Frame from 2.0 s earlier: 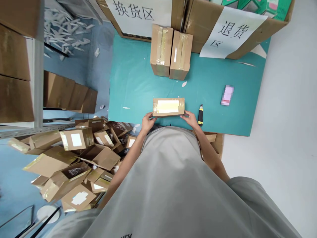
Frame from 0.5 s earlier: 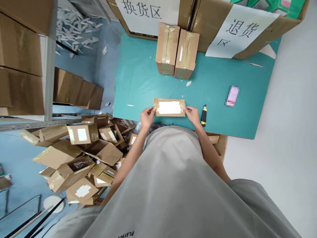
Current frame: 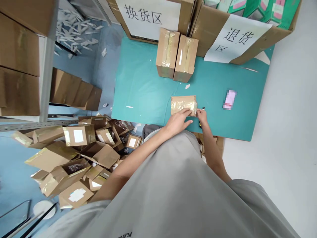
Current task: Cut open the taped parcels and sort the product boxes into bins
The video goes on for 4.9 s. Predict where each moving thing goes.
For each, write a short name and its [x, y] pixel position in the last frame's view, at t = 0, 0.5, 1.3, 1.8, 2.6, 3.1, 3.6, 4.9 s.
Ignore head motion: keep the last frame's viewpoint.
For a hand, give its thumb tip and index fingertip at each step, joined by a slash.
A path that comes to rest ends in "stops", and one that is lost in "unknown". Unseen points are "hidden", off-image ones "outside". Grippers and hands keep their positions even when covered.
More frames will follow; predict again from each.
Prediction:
small taped cardboard parcel with white labels: [184, 106] [178, 106] [152, 104] [147, 105] [165, 107] stops
taped brown cardboard parcel: [167, 53] [167, 53] [167, 53] [167, 53] [167, 53] [167, 54] [185, 58] [186, 58]
taped brown cardboard parcel with white strip: [186, 58] [186, 58] [186, 58] [186, 58] [186, 58] [186, 58] [204, 62] [206, 61]
left hand: [191, 121]/[194, 111] [174, 113]/[175, 106] [141, 105]/[143, 106] [138, 106]/[139, 109] [151, 92]/[151, 91] [163, 65]/[159, 65] [178, 72]/[174, 71] [152, 98]/[155, 103]

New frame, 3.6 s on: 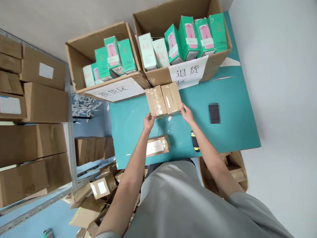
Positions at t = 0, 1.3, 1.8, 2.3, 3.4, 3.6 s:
yellow and black utility knife: [195, 141] [195, 141] [188, 139] [181, 138] [157, 145] [171, 143]
left hand: [156, 113]/[154, 112] [141, 145]/[148, 145] [147, 151]/[142, 140] [146, 153]/[146, 144] [146, 150]/[147, 141] [146, 150]/[147, 142]
right hand: [180, 106]/[180, 102] [169, 137]/[168, 137] unknown

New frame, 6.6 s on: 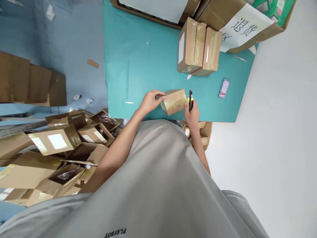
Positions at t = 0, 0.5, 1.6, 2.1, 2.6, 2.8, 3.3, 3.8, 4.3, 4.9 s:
yellow and black utility knife: [191, 102] [170, 113] [167, 112] [169, 114] [194, 102] [191, 105] [188, 106] stops
left hand: [165, 96]/[165, 95] [166, 100]/[166, 98] [165, 99]/[165, 98] [163, 98]/[163, 97] [174, 92]/[174, 90] [184, 100]/[185, 98] [183, 100]/[184, 98] [182, 101]/[183, 98] stops
right hand: [186, 103]/[187, 100] [169, 114]/[171, 104] [170, 116]/[169, 108] [170, 118]/[169, 111] [194, 100]/[191, 95] [190, 103]/[188, 96] [189, 107]/[187, 98] [185, 106]/[187, 95] [188, 111]/[189, 101] [187, 106]/[187, 99]

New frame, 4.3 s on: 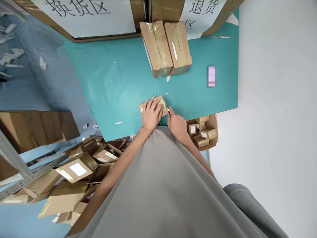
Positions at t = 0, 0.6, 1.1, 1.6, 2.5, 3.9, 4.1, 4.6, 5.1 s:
small taped cardboard parcel with white labels: [154, 108] [153, 108] [154, 108] [149, 112] [155, 112] [155, 110] [155, 110] [148, 113] [149, 113]
yellow and black utility knife: [169, 112] [168, 111] [170, 114] [174, 107] hidden [169, 108] [179, 106] [186, 97] [169, 110]
left hand: [162, 109]/[164, 106] [161, 109]/[163, 105] [162, 109]/[163, 106] [147, 116]/[148, 108] [144, 118]/[139, 109] [143, 117]/[140, 110] [143, 117]/[140, 110] [134, 118]/[130, 112] [138, 117]/[132, 110]
right hand: [170, 117]/[171, 105] [168, 113]/[168, 104] [171, 117]/[171, 109] [173, 108]/[170, 108] unknown

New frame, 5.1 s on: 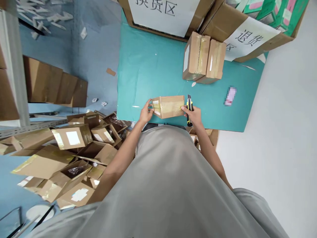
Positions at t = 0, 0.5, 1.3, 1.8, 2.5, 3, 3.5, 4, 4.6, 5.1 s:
small taped cardboard parcel with white labels: [168, 107] [173, 105] [173, 104] [173, 104] [174, 104] [175, 106] [176, 103] [177, 104] [176, 104] [169, 105]
yellow and black utility knife: [189, 110] [190, 105] [168, 113] [165, 116] [164, 113] [173, 112] [181, 111] [189, 111] [188, 113] [196, 110]
left hand: [156, 108]/[152, 100] [165, 101]/[165, 96] [165, 100]/[166, 97] [164, 99]/[165, 98] [165, 98]/[164, 98] [164, 100]/[163, 99] [163, 97]/[163, 96] [184, 108]/[185, 105] [184, 108]/[185, 105] [169, 110]/[169, 105]
right hand: [180, 106]/[183, 108] [187, 104]/[189, 102] [167, 114]/[169, 108] [165, 118]/[166, 117] [164, 114]/[164, 111] unknown

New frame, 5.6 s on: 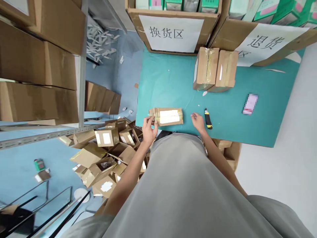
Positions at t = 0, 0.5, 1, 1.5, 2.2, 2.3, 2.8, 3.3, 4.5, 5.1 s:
small taped cardboard parcel with white labels: [166, 117] [184, 115] [184, 115] [184, 114] [184, 114] [184, 114] [184, 114] [184, 114] [183, 114] [182, 114]
crumpled white paper: hidden hidden [186, 115] [186, 115] [186, 115] [186, 115] [186, 115] [179, 106] [156, 105] [156, 105]
left hand: [156, 120]/[155, 116] [172, 113]/[171, 116] [175, 121]/[176, 114] [175, 120]/[177, 116] [174, 121]/[174, 117] [171, 119]/[169, 115] [177, 115]/[176, 110] [176, 109]/[176, 100] [175, 115]/[180, 109] [173, 115]/[177, 108]
right hand: [192, 116]/[192, 113] [195, 116]/[196, 116] [195, 113]/[196, 107] [196, 103]/[198, 102] [193, 110]/[196, 103] [196, 110]/[198, 104] [196, 118]/[192, 115] [182, 110]/[180, 101] [192, 118]/[189, 114] [191, 117]/[187, 109]

